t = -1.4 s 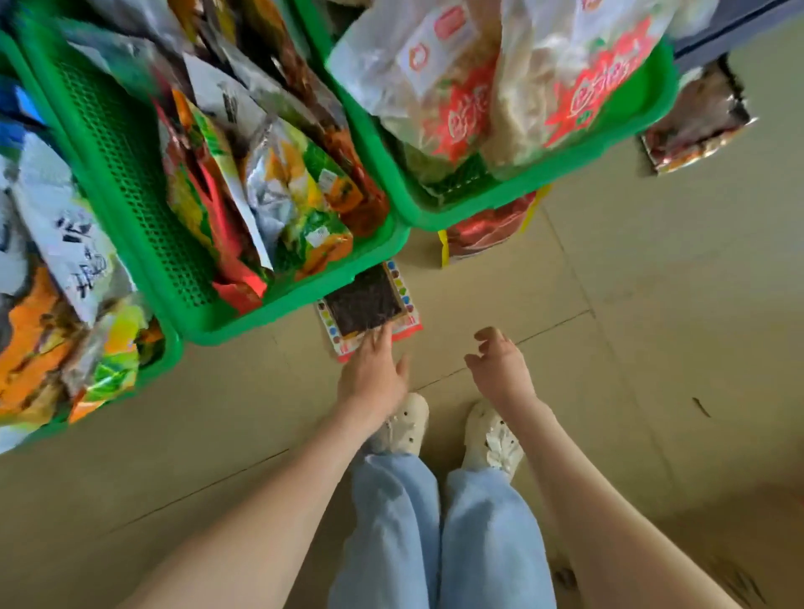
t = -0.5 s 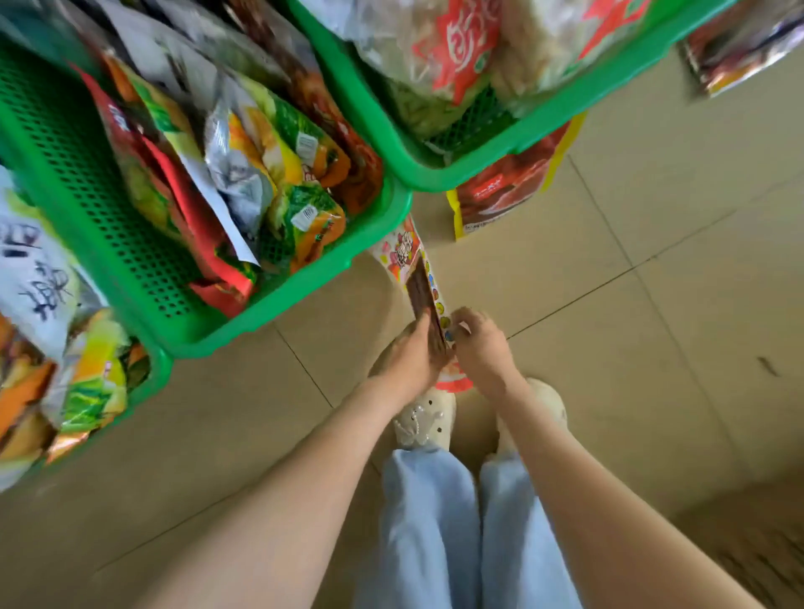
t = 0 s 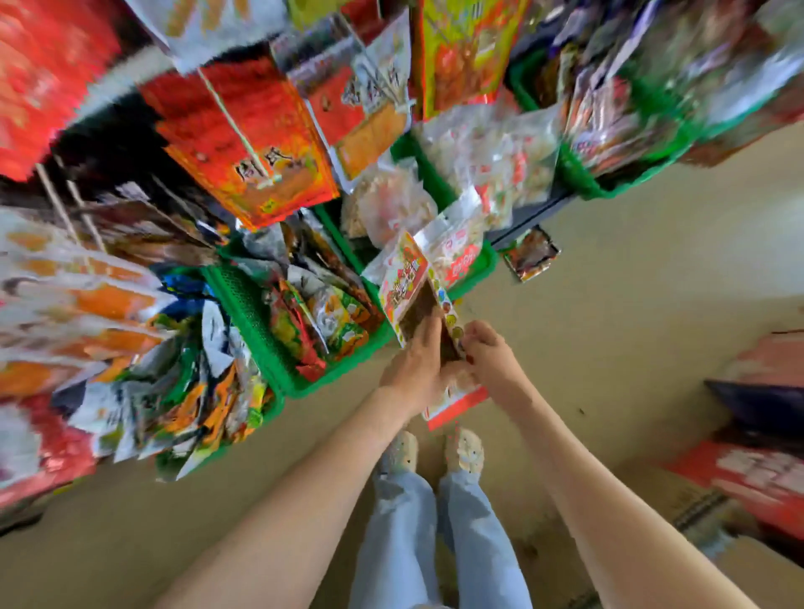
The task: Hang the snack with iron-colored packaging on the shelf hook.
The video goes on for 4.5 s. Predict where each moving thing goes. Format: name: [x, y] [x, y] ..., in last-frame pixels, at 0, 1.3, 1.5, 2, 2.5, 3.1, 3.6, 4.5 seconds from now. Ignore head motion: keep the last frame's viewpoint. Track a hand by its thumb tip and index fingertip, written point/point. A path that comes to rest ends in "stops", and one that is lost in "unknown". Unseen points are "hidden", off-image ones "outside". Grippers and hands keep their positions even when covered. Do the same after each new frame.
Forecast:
dark tofu snack packet with colorful dotted white border: [423, 319] [213, 113] outside hidden hidden hidden hidden hidden
right hand: [467, 343]/[460, 344] outside unknown

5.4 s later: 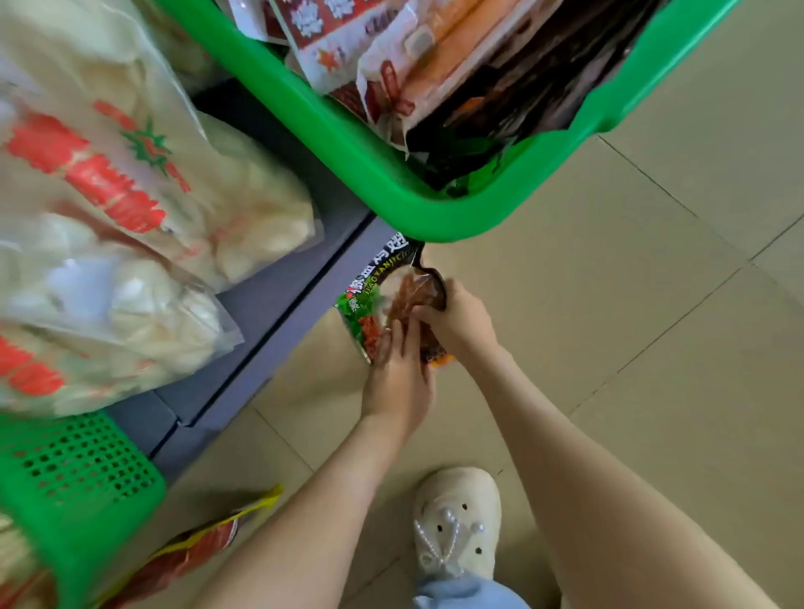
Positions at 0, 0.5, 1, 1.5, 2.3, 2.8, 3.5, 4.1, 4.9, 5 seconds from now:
dark brown chicken wing snack packet: [396, 301] outside hidden hidden hidden outside outside outside stops
left hand: [426, 362]/[408, 314] outside/[240, 424] unknown
right hand: [416, 308]/[438, 290] outside unknown

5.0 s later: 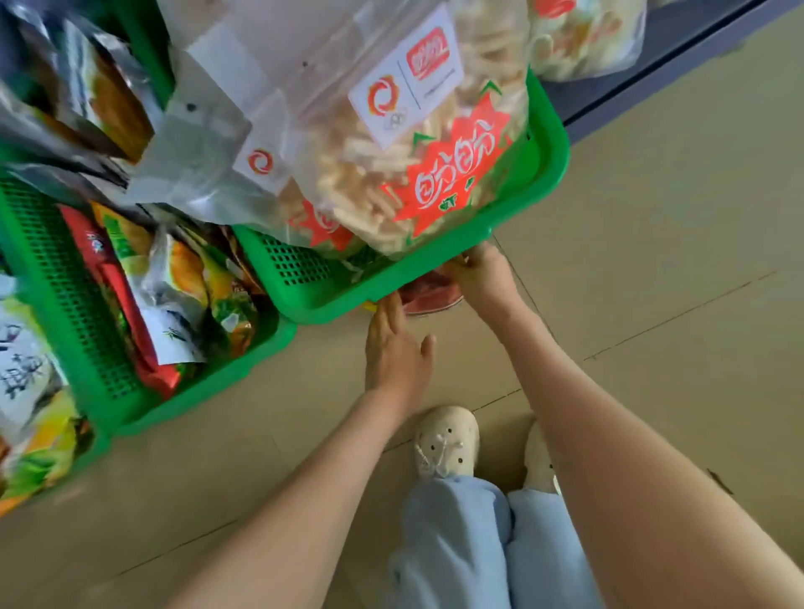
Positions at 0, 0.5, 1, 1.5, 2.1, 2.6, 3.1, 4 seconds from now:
yellow-edged red meat jerky pouch: [425, 289] [442, 405] hidden hidden hidden hidden hidden hidden
left hand: [427, 329]/[388, 288] [274, 486]/[255, 491] unknown
right hand: [439, 270]/[438, 251] [509, 464]/[513, 462] unknown

